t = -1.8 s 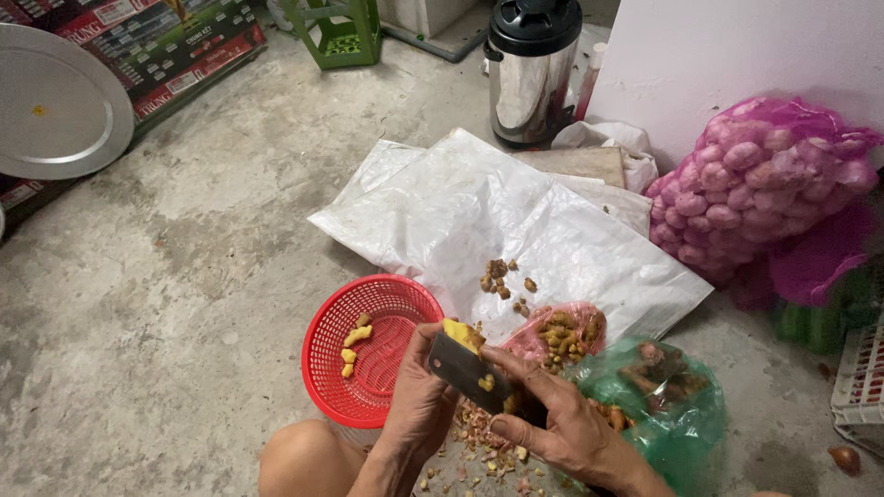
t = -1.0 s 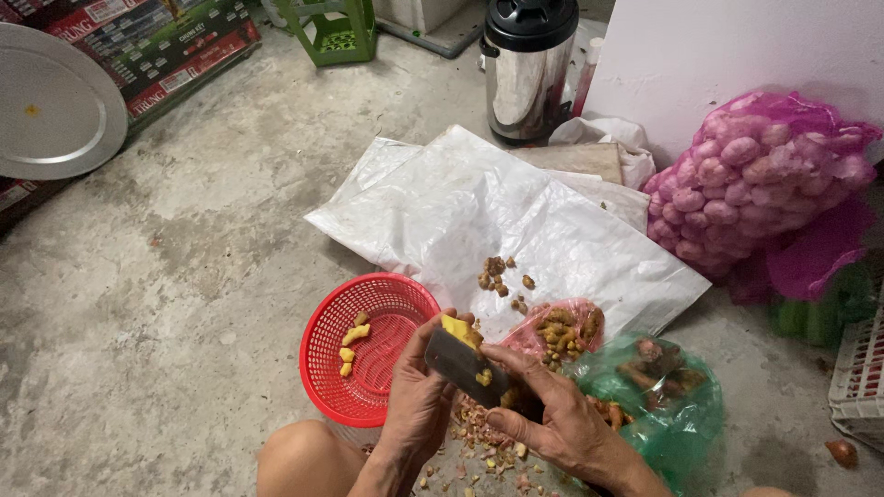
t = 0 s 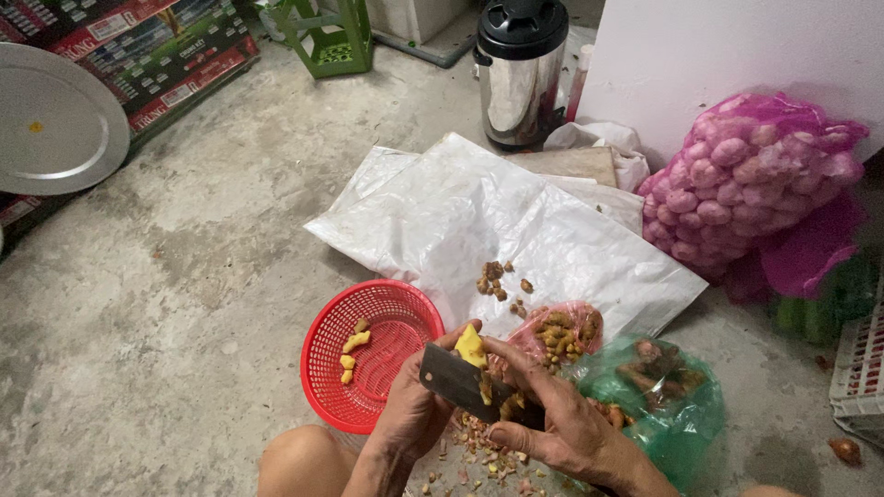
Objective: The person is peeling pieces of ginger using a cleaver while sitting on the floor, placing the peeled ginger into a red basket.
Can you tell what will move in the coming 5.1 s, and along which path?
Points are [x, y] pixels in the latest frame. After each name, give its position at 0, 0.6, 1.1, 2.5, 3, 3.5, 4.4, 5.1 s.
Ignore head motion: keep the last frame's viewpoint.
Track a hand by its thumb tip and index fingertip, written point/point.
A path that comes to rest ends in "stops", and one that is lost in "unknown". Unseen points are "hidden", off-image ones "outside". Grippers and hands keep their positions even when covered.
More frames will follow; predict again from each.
cleaver with wooden handle: [472, 387] [478, 373] [473, 387] [470, 382] [473, 374] [496, 352] [480, 380] [494, 362]
left hand: [450, 359]/[470, 332] [450, 361]/[476, 342] [449, 363]/[469, 333] [449, 344]/[449, 316] [450, 352]/[450, 323] [457, 351]/[462, 324] [447, 360]/[466, 328] [476, 381]/[479, 339]
right hand: [494, 427]/[489, 343] [494, 416]/[490, 354] [495, 430]/[489, 350] [482, 423]/[486, 342] [484, 413]/[490, 340] [512, 380]/[510, 338] [495, 417]/[491, 346] [512, 402]/[506, 326]

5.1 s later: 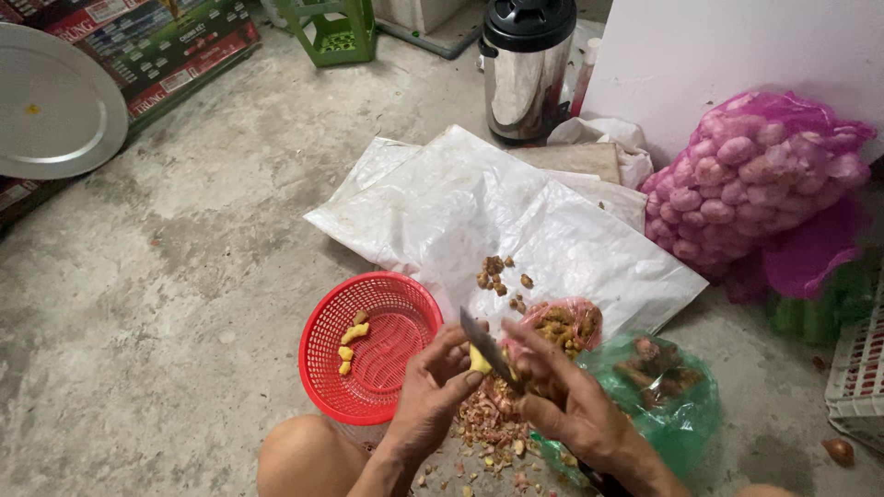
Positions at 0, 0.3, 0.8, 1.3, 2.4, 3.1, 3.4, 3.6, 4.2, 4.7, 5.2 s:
cleaver with wooden handle: [497, 359] [479, 385] [481, 384] [500, 359] [480, 382] [481, 374] [477, 379] [477, 377] [491, 364] [484, 374] [498, 357]
small peeled ginger piece: [478, 359] [472, 347] [470, 346] [464, 349] [475, 343] [483, 345] [489, 340] [486, 338] [489, 337] [481, 336] [470, 352]
left hand: [479, 378]/[482, 336] [472, 374]/[467, 328] [470, 382]/[465, 328] [459, 362]/[463, 321] [458, 358]/[471, 329] [457, 376]/[477, 336] [463, 363]/[483, 332] [455, 357]/[471, 340] [478, 371]/[477, 342] [466, 368]/[469, 335] [462, 353]/[468, 329]
right hand: [515, 400]/[510, 323] [498, 430]/[488, 348] [500, 428]/[487, 349] [520, 403]/[506, 334] [509, 418]/[497, 344] [496, 416]/[493, 346] [497, 419]/[495, 344] [495, 418]/[494, 344] [499, 404]/[502, 338] [499, 414]/[494, 340] [522, 393]/[506, 332]

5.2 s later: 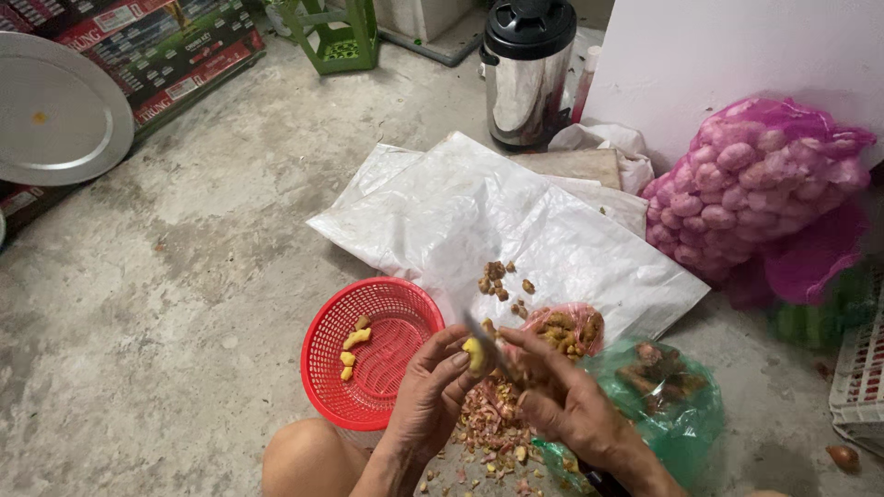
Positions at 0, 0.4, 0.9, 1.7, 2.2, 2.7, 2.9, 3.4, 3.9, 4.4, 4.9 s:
cleaver with wooden handle: [500, 359] [496, 360] [485, 371] [495, 372] [505, 344] [497, 363] [501, 354] [492, 367] [499, 356] [473, 369] [515, 461]
small peeled ginger piece: [472, 353] [477, 346] [482, 336] [492, 341] [476, 367] [494, 337] [479, 360] [493, 339] [473, 360] [475, 338] [404, 348]
left hand: [464, 354]/[470, 331] [473, 372]/[476, 344] [465, 364]/[470, 346] [477, 374]/[478, 343] [482, 383]/[478, 355] [469, 363]/[473, 343] [478, 371]/[481, 347] [466, 356]/[478, 336] [464, 351]/[480, 339] [447, 355]/[460, 336] [410, 351]/[402, 351]
right hand: [524, 394]/[509, 334] [503, 402]/[499, 335] [498, 410]/[496, 340] [512, 415]/[508, 337] [513, 393]/[512, 329] [510, 397]/[508, 327] [506, 389]/[507, 330] [504, 403]/[508, 326] [518, 384]/[515, 321] [484, 407]/[484, 334] [479, 394]/[481, 370]

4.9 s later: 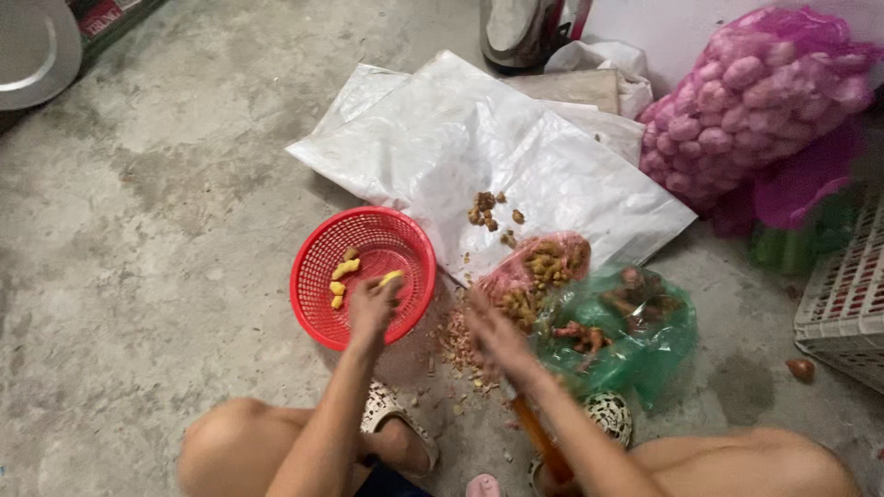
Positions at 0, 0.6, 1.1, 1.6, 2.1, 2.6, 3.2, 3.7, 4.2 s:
cleaver with wooden handle: [503, 378] [507, 357] [579, 336] [576, 312] [530, 321] [493, 329] [510, 317] [648, 304] [653, 297]
small peeled ginger piece: [391, 279] [353, 277] stops
large knobby ginger root: hidden [519, 300] [535, 299] [505, 293] [485, 305] [481, 314] [493, 324] [500, 304] hidden
left hand: [397, 279]/[388, 280] [483, 288]/[475, 265] [516, 309]/[519, 292] [474, 273]/[480, 272] [460, 261]/[466, 268] [476, 273]/[481, 280] [491, 280]/[499, 282] [487, 280]/[481, 271] [516, 288]/[518, 270]
right hand: [468, 317]/[470, 295] [515, 350]/[506, 361] [587, 332]/[568, 325] [591, 317]/[561, 333] [538, 335]/[536, 303] [495, 348]/[527, 293] [510, 341]/[529, 289] [661, 316]/[629, 326] [667, 313]/[637, 288]

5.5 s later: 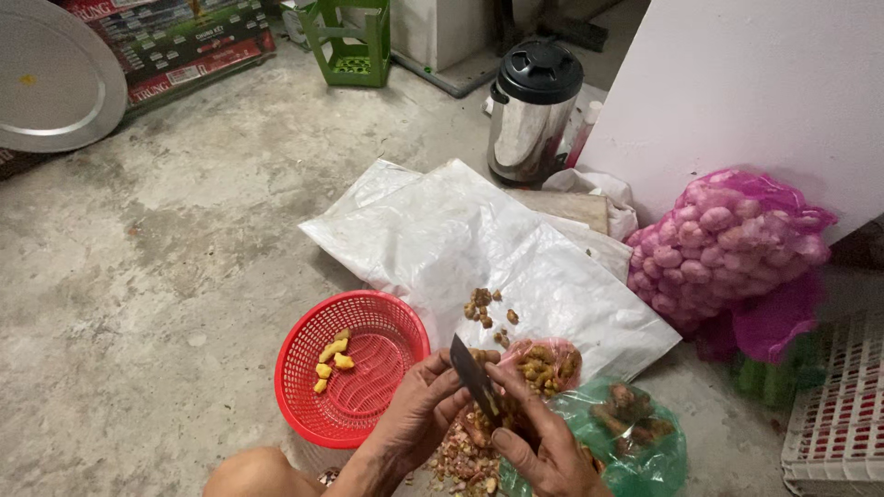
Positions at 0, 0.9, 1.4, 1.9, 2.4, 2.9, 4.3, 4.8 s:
cleaver with wooden handle: [478, 387] [479, 400] [489, 407] [482, 402] [488, 408] [487, 404] [523, 372] [491, 393]
large knobby ginger root: [497, 389] [491, 372] [494, 376] [493, 369] [498, 374] [500, 378] [504, 384] [510, 378]
left hand: [461, 365]/[478, 356] [470, 381]/[472, 351] [476, 388]/[477, 356] [476, 387]/[477, 364] [481, 386]/[475, 354] [484, 399]/[480, 364] [490, 405]/[492, 363] [492, 415]/[495, 365]
right hand: [500, 428]/[494, 371] [497, 438]/[499, 376] [511, 447]/[505, 376] [502, 444]/[504, 381] [508, 447]/[516, 371] [507, 447]/[514, 376] [529, 426]/[523, 384] [505, 436]/[525, 373]

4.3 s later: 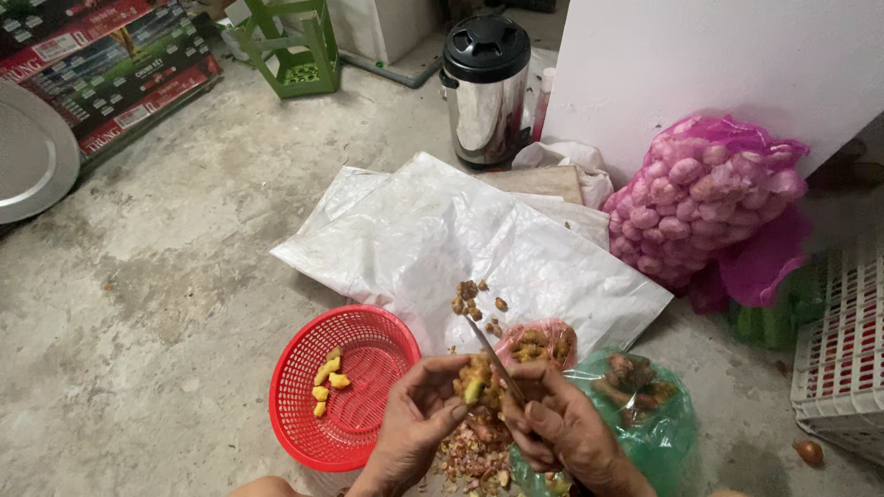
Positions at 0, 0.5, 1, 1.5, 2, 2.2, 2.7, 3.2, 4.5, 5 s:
cleaver with wooden handle: [497, 366] [467, 394] [486, 380] [476, 400] [490, 375] [467, 401] [466, 402] [479, 391] [473, 413] [479, 397]
large knobby ginger root: [478, 384] [484, 375] [475, 386] [494, 387] [476, 381] [485, 380] [479, 377] [491, 400] [484, 389] [484, 387]
left hand: [465, 409]/[463, 363] [469, 418]/[468, 364] [469, 403]/[464, 360] [464, 407]/[469, 369] [459, 397]/[466, 360] [457, 396]/[463, 351] [446, 402]/[467, 359] [465, 388]/[475, 362] [460, 399]/[470, 357] [477, 420]/[488, 402]
right hand: [508, 423]/[501, 377] [485, 437]/[500, 367] [514, 423]/[502, 358] [502, 438]/[493, 375] [514, 417]/[499, 367] [492, 443]/[488, 363] [490, 442]/[487, 370] [519, 438]/[497, 365] [504, 447]/[492, 372] [489, 438]/[494, 365]

